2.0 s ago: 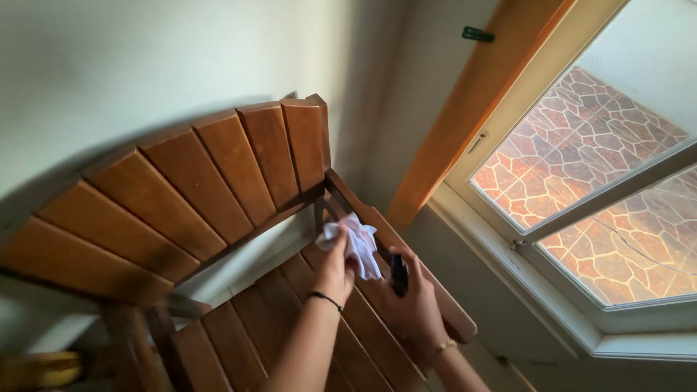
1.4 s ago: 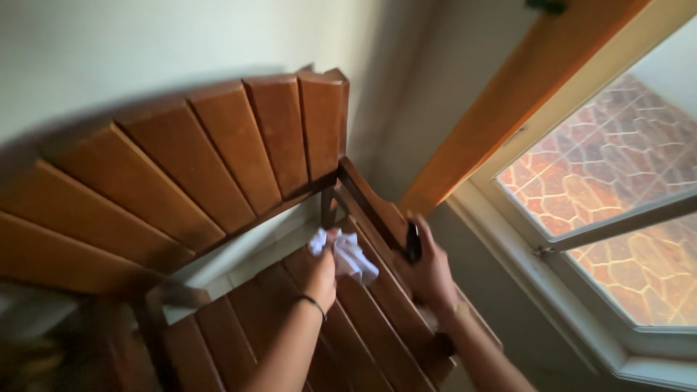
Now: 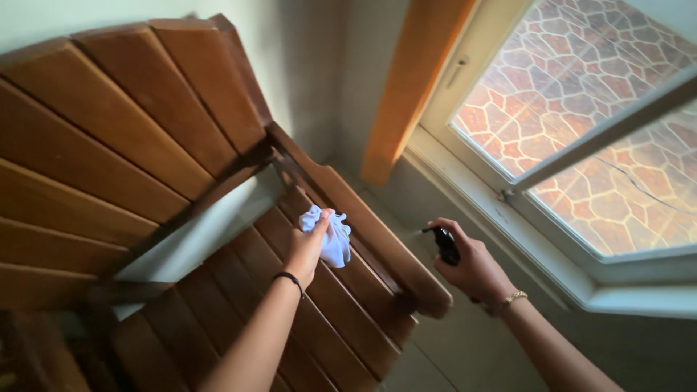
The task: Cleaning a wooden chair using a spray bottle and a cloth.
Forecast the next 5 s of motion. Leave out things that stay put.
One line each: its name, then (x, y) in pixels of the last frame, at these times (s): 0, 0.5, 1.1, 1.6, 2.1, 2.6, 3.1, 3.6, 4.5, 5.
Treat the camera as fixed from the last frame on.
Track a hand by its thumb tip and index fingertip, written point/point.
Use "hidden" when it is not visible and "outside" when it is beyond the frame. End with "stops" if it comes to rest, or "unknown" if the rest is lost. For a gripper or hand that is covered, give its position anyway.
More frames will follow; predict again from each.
lavender cloth: (330, 234) (375, 257) (349, 258) (332, 237) (367, 231) (395, 282) (399, 271) (401, 265) (305, 172) (343, 209)
black spray bottle: (448, 248) (459, 268) (445, 274) (327, 270) (321, 267) (328, 280) (316, 257) (290, 213) (277, 213) (282, 216)
left hand: (326, 215)/(333, 215) (381, 237)/(381, 242) (340, 238)/(353, 236) (337, 231)/(339, 234) (339, 245)/(333, 226) (345, 266)/(343, 253) (331, 237)/(334, 230) (305, 199)/(297, 186) (292, 200)/(293, 197) (297, 204)/(298, 201)
right hand: (437, 260)/(434, 224) (452, 281)/(445, 241) (429, 270)/(439, 245) (339, 230)/(328, 217) (372, 231)/(378, 225) (393, 306)/(401, 290) (383, 276)/(407, 251) (345, 243)/(365, 218) (317, 186)/(304, 159) (352, 244)/(331, 221)

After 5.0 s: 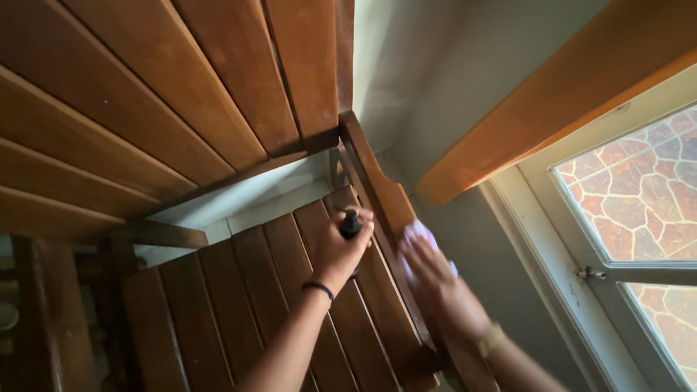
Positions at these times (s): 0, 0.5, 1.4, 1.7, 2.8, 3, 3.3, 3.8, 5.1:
lavender cloth: (420, 244) (406, 210) (382, 165) (401, 177) (355, 133) (413, 177) (420, 182) (415, 169) (453, 269)
black spray bottle: (350, 231) (332, 224) (326, 226) (337, 244) (337, 238) (335, 234) (334, 237) (328, 234) (395, 239)
left hand: (372, 223)/(372, 219) (353, 212)/(337, 236) (347, 225)/(333, 215) (354, 239)/(341, 233) (355, 232)/(338, 224) (354, 231)/(337, 223) (353, 234)/(336, 225) (347, 235)/(333, 225) (422, 245)/(412, 254)
right hand: (419, 287)/(403, 253) (399, 228)/(392, 191) (385, 183)/(379, 150) (388, 189)/(388, 153) (370, 151)/(360, 114) (402, 206)/(395, 167) (388, 198)/(384, 150) (391, 191)/(386, 150) (442, 309)/(436, 270)

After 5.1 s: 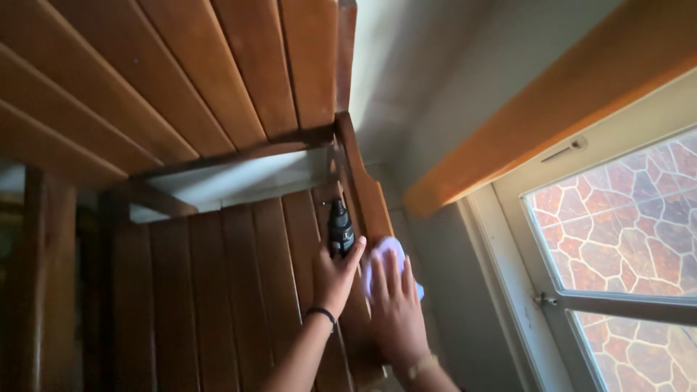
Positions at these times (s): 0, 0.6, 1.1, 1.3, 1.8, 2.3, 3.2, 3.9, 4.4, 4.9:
lavender cloth: (387, 265) (360, 200) (406, 320) (389, 275) (387, 284) (407, 372) (337, 153) (326, 134) (357, 205) (382, 185)
black spray bottle: (341, 232) (336, 247) (341, 275) (343, 271) (344, 285) (351, 308) (317, 215) (283, 186) (294, 189) (301, 212)
left hand: (363, 240)/(355, 247) (359, 258)/(347, 248) (360, 288)/(350, 288) (364, 284)/(351, 287) (365, 299)/(356, 296) (370, 320)/(359, 309) (338, 218)/(329, 215) (276, 173)/(287, 180) (296, 167)/(301, 176) (320, 199)/(310, 167)
right hand: (371, 298)/(371, 263) (355, 215)/(356, 187) (403, 349)/(402, 307) (383, 286)/(382, 255) (379, 315)/(379, 297) outside/(408, 358) (335, 175)/(348, 135) (333, 146)/(330, 120) (361, 227)/(355, 199) (375, 187)/(380, 172)

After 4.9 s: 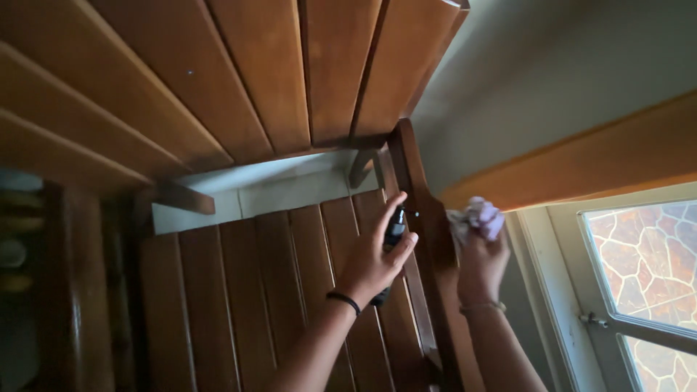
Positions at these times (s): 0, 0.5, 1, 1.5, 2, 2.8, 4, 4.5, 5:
lavender cloth: (477, 220) (461, 246) (499, 252) (496, 247) (449, 218) (442, 264) (424, 200) (433, 285) (451, 343)
black spray bottle: (390, 245) (419, 240) (397, 258) (397, 259) (386, 241) (377, 239) (392, 282) (377, 330) (353, 381)
left hand: (416, 234)/(400, 194) (422, 240)/(421, 227) (407, 240)/(395, 211) (404, 232)/(396, 213) (394, 209)/(381, 188) (391, 216)/(382, 193) (407, 266)/(400, 236) (396, 302)/(393, 271) (376, 357)/(379, 325)
right hand: (469, 221)/(474, 205) (474, 248)/(458, 229) (503, 252)/(505, 237) (487, 252)/(498, 229) (448, 247)/(427, 223) (449, 294)/(450, 289) (419, 248)/(415, 232) (431, 341)/(431, 307) outside/(432, 350)

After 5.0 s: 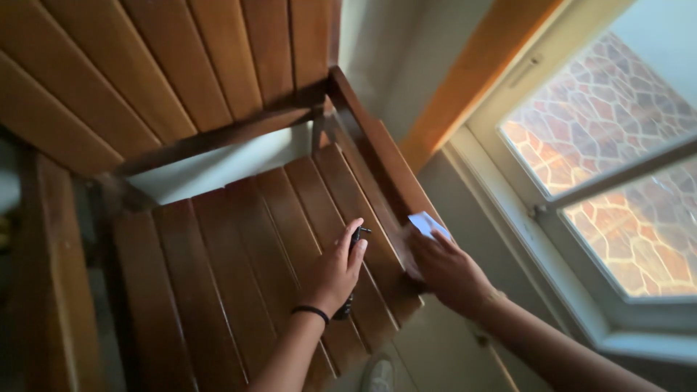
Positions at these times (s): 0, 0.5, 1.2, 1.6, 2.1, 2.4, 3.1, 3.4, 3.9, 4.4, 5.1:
lavender cloth: (426, 230) (421, 231) (432, 209) (458, 238) (450, 246) (416, 175) (377, 101) (363, 94) (410, 166) (423, 165) (380, 137)
black spray bottle: (350, 270) (343, 278) (352, 256) (370, 256) (364, 239) (352, 196) (335, 145) (338, 143) (356, 180) (340, 186) (301, 171)
left hand: (363, 243)/(359, 221) (357, 251)/(352, 226) (365, 227)/(359, 206) (384, 226)/(378, 204) (377, 211)/(372, 188) (361, 168)/(355, 151) (333, 115)/(324, 103) (339, 112)/(328, 97) (360, 149)/(351, 136) (346, 156)/(338, 141) (307, 138)/(299, 125)
right hand: (426, 276)/(413, 242) (420, 259)/(406, 226) (439, 224)/(454, 192) (470, 265)/(469, 239) (424, 239)/(426, 204) (383, 170)/(393, 132) (344, 85)/(350, 60) (352, 107)/(346, 69) (399, 201)/(387, 185) (392, 165)/(381, 146) (369, 148)/(355, 112)

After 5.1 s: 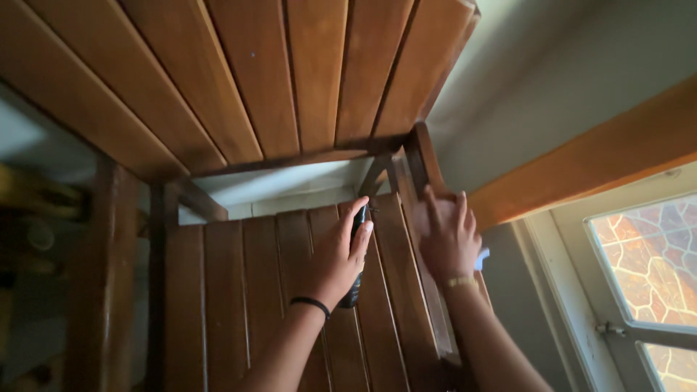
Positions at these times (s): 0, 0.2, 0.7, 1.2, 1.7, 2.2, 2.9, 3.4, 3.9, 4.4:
lavender cloth: (449, 226) (450, 257) (350, 195) (116, 156) outside outside outside outside outside outside
black spray bottle: (354, 256) (350, 256) (279, 218) (127, 155) outside outside (14, 20) (150, 10) (222, 33) (376, 51)
left hand: (371, 224)/(366, 201) (370, 224)/(365, 201) (276, 169)/(296, 194) (71, 101)/(136, 96) outside outside outside outside outside outside
right hand: (432, 234)/(428, 191) (430, 261)/(430, 228) (358, 181)/(368, 156) (65, 132)/(120, 106) outside outside (8, 10)/outside outside (205, 17)/outside (359, 28)/outside

